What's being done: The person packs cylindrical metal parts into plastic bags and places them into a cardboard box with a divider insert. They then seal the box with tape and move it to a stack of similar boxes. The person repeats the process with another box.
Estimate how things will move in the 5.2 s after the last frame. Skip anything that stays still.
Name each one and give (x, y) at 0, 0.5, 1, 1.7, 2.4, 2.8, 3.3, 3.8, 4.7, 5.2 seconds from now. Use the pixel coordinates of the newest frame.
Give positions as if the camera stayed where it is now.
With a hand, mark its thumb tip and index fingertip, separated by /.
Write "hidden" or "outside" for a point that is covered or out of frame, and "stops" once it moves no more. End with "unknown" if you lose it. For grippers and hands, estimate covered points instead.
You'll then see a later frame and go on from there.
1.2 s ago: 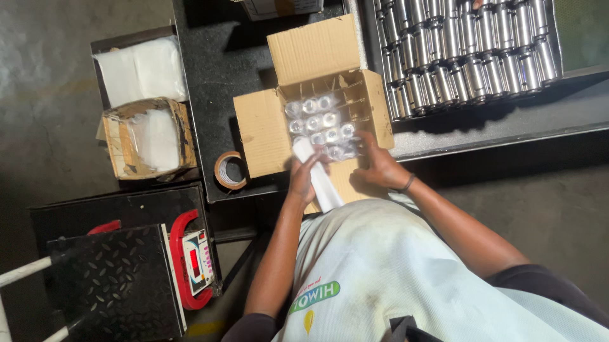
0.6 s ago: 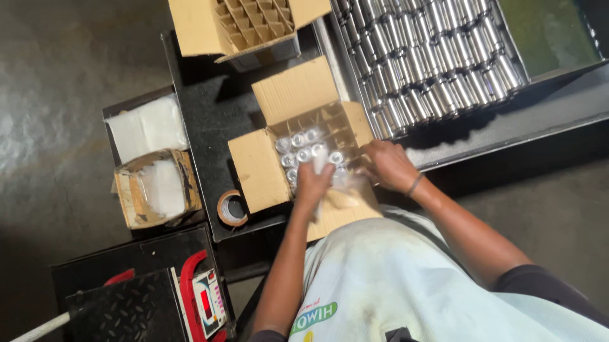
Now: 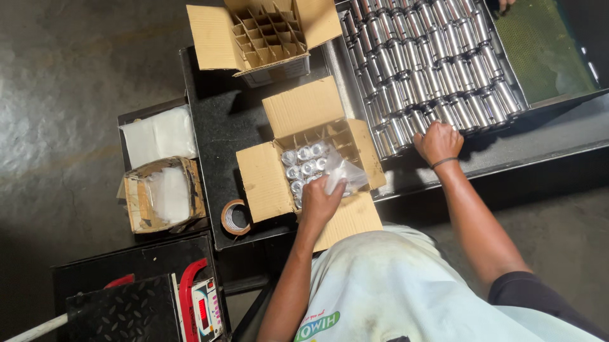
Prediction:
bundle of white plastic bags: (334, 179) (337, 177) (316, 212) (314, 210) (324, 200) (325, 195) (320, 188) (315, 197) (312, 204) (331, 193)
shiny metal cylinder: (433, 121) (389, 149) (350, 206) (334, 158) stops
shiny metal cylinder: hidden hidden hidden hidden hidden hidden (403, 132) (338, 188) (331, 146) (331, 146)
clear plastic bag: (348, 172) (354, 169) (341, 201) (334, 158) stops
clear plastic bag: hidden hidden hidden hidden (346, 206) (345, 206) (337, 175) (336, 190) (331, 146) (331, 146)
left hand: (344, 182)/(337, 185) (347, 175)/(342, 174) (319, 185)/(324, 190) (313, 197)/(316, 190) (342, 188)/(338, 188) (334, 181)/(336, 186) (330, 183)/(323, 184) (322, 179)/(327, 179) (309, 190)/(313, 182) (328, 172)/(328, 165)
right hand: (416, 137)/(433, 130) (402, 151)/(396, 161) (356, 204)/(349, 200) (331, 165)/(338, 149) (345, 195)/(340, 172) (346, 185)/(338, 171) (396, 147)/(408, 149) (340, 188)/(335, 175) (320, 184)/(324, 175) (344, 174)/(344, 172)

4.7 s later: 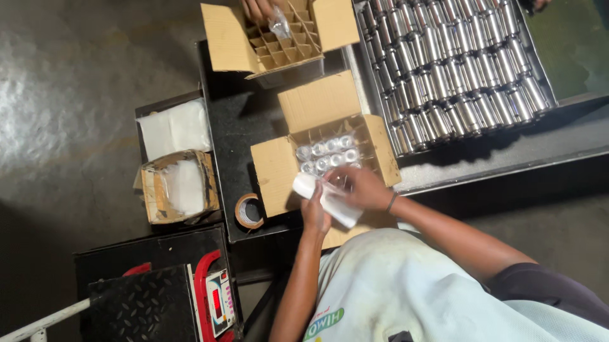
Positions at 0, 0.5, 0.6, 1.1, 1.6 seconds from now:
bundle of white plastic bags: (325, 199) (345, 189) (346, 192) (339, 172) (322, 180)
clear plastic bag: hidden (358, 189) (364, 186) (353, 175) (338, 182)
left hand: (323, 186)/(327, 177) (343, 167)/(343, 161) (345, 169)/(344, 162) (346, 174)/(347, 176) (336, 180)/(335, 180)
right hand: (334, 180)/(339, 171) (360, 170)/(359, 168) (364, 165)/(364, 167) (365, 176)/(367, 163) (384, 174)/(384, 154)

